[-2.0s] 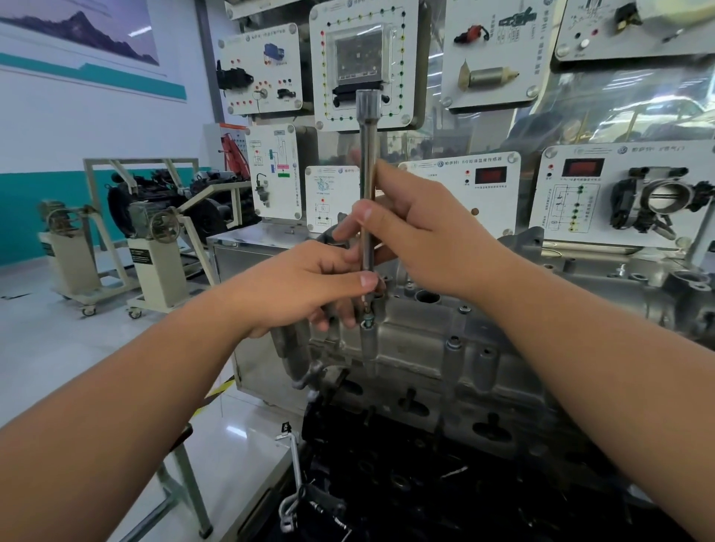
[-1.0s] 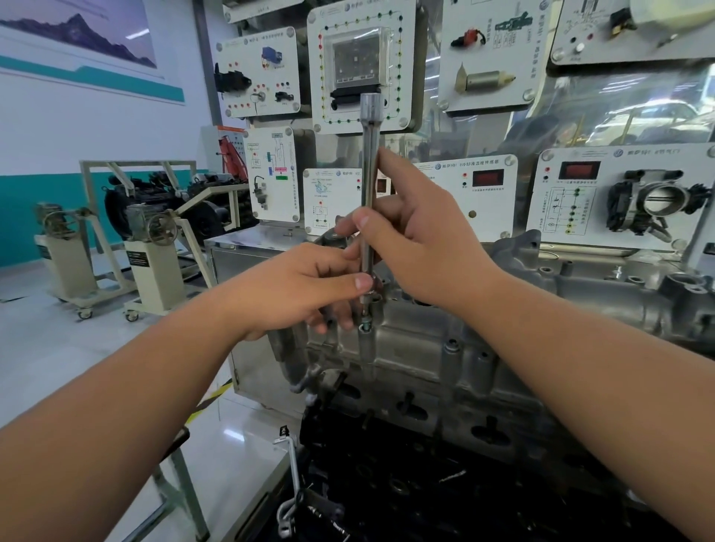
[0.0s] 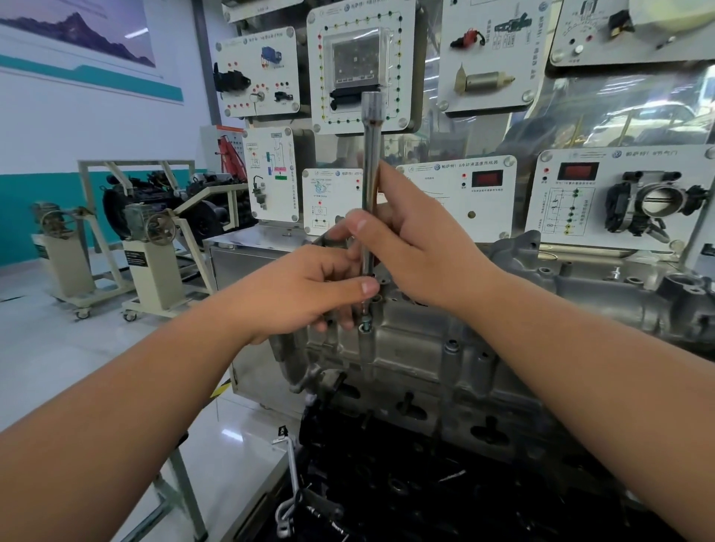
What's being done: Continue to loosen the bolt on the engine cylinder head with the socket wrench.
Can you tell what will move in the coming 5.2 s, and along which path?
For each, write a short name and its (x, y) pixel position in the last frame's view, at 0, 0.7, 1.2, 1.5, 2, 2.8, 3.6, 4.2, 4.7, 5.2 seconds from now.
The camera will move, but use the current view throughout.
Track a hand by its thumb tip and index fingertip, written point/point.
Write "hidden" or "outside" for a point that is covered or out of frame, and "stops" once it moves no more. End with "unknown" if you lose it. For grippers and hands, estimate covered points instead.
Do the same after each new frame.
right hand: (349, 214)/(335, 177) (345, 228)/(331, 200) (351, 220)/(332, 200) (340, 217)/(329, 191) (343, 216)/(331, 169) (351, 219)/(332, 198) (342, 219)/(327, 170) (354, 209)/(333, 164) (353, 207)/(330, 159) (352, 210)/(330, 193)

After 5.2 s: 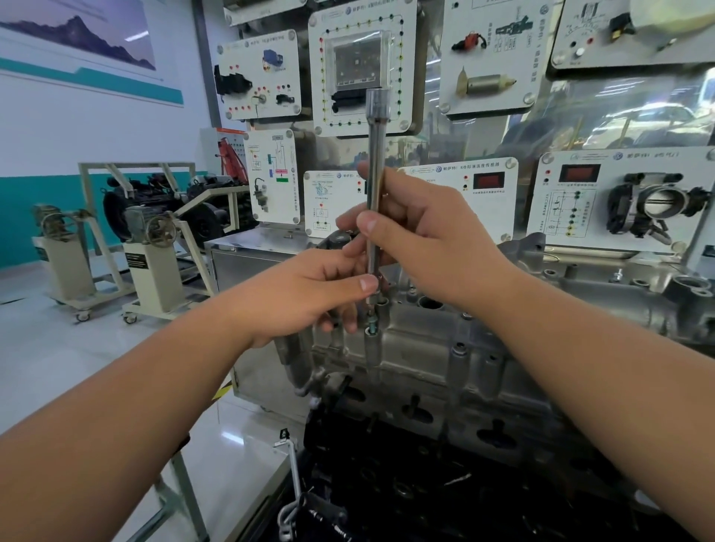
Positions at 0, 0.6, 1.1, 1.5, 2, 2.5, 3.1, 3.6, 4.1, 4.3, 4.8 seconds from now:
left hand: (375, 281)/(371, 297) (384, 282)/(370, 298) (386, 281)/(376, 290) (378, 283)/(368, 300) (377, 283)/(373, 293) (389, 282)/(376, 293) (394, 282)/(374, 293) (385, 285)/(377, 291) (381, 279)/(380, 293) stops
right hand: (360, 213)/(338, 196) (351, 223)/(338, 178) (352, 218)/(341, 168) (354, 213)/(345, 160) (348, 220)/(338, 166) (350, 222)/(345, 158) (355, 216)/(345, 180) (355, 224)/(349, 165) (359, 217)/(345, 183) (360, 213)/(367, 132) (356, 218)/(345, 171)

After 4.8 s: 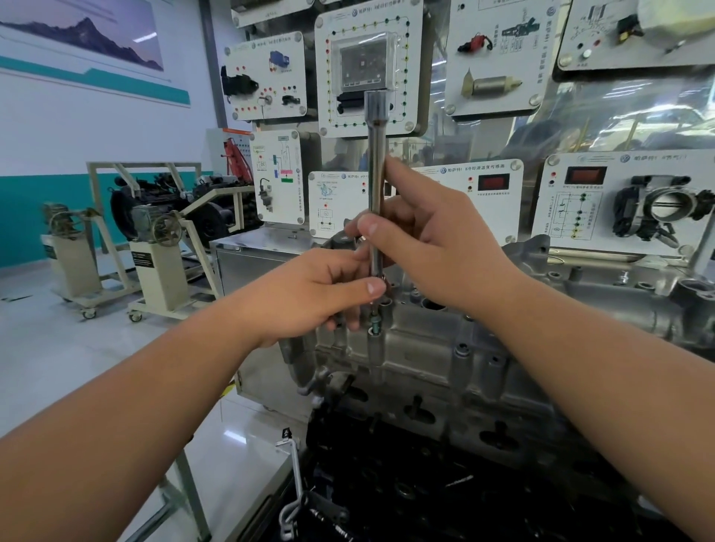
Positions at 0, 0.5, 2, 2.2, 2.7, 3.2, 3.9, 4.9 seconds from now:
left hand: (380, 282)/(375, 299) (384, 282)/(373, 298) (387, 281)/(370, 297) (396, 283)/(368, 298) (386, 280)/(383, 300) (382, 280)/(375, 303) (389, 284)/(381, 295) (397, 281)/(373, 300)
right hand: (361, 219)/(350, 171) (356, 219)/(333, 187) (355, 221)/(341, 190) (361, 217)/(346, 194) (361, 217)/(341, 201) (366, 217)/(344, 179) (361, 216)/(351, 187) (367, 218)/(351, 179)

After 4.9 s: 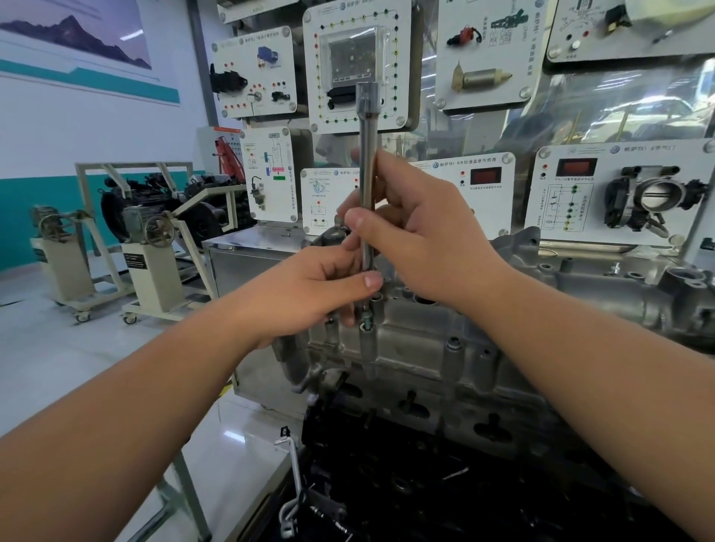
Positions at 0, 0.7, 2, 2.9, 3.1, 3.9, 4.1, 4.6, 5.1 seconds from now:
left hand: (387, 276)/(364, 295) (381, 272)/(358, 289) (371, 273)/(363, 290) (385, 278)/(374, 284) (377, 276)/(370, 286) (381, 273)/(360, 293) (378, 274)/(356, 292) (378, 274)/(358, 288) (379, 276)/(367, 286)
right hand: (354, 212)/(337, 173) (349, 208)/(346, 182) (358, 212)/(349, 167) (350, 213)/(341, 176) (352, 211)/(336, 169) (356, 210)/(343, 171) (344, 212)/(340, 175) (346, 215)/(347, 171) (352, 213)/(354, 193)

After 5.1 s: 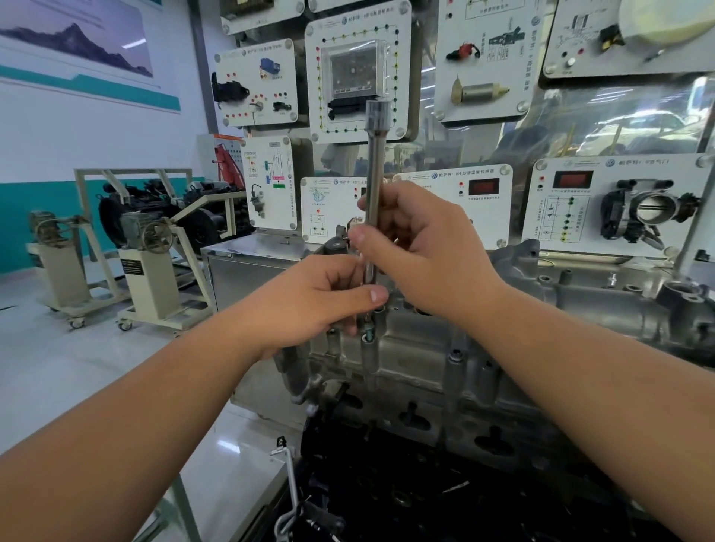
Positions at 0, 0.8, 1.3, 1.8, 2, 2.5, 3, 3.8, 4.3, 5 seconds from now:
left hand: (382, 288)/(369, 297) (380, 294)/(360, 311) (376, 284)/(371, 302) (375, 288)/(369, 309) (382, 295)/(370, 300) (380, 287)/(356, 309) (380, 287)/(361, 308) (387, 287)/(369, 314) (382, 280)/(364, 308) (387, 293)/(363, 302)
right hand: (355, 226)/(358, 206) (360, 216)/(347, 182) (356, 224)/(346, 194) (360, 228)/(350, 214) (350, 228)/(353, 182) (345, 225)/(341, 184) (348, 230)/(343, 188) (356, 219)/(337, 177) (359, 223)/(343, 202) (355, 217)/(360, 170)

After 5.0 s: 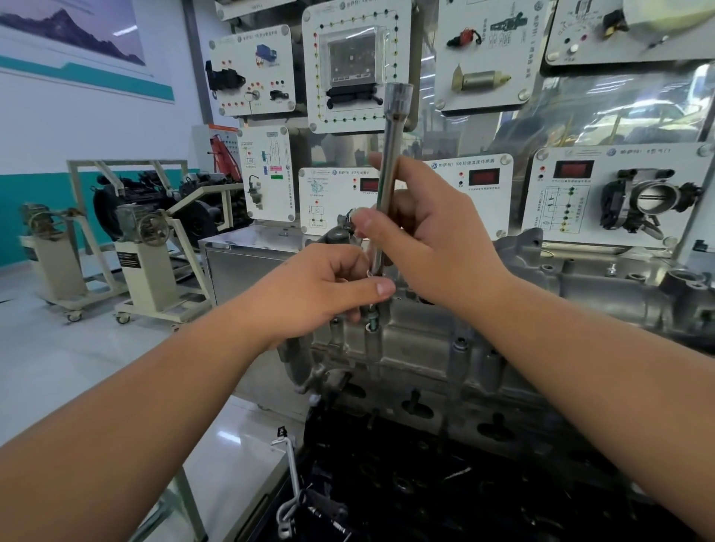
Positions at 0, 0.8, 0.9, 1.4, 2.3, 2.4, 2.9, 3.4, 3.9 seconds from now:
long steel socket wrench extension: (384, 202) (375, 202) (371, 203) (382, 203) (371, 201) (366, 202) (378, 202) (371, 202) (370, 201)
right hand: (359, 205)/(364, 157) (364, 210)/(353, 187) (355, 212)/(351, 188) (356, 215)/(364, 193) (355, 219)/(360, 161) (356, 221)/(356, 180) (355, 217)/(358, 177) (354, 216)/(355, 181) (354, 220)/(351, 173)

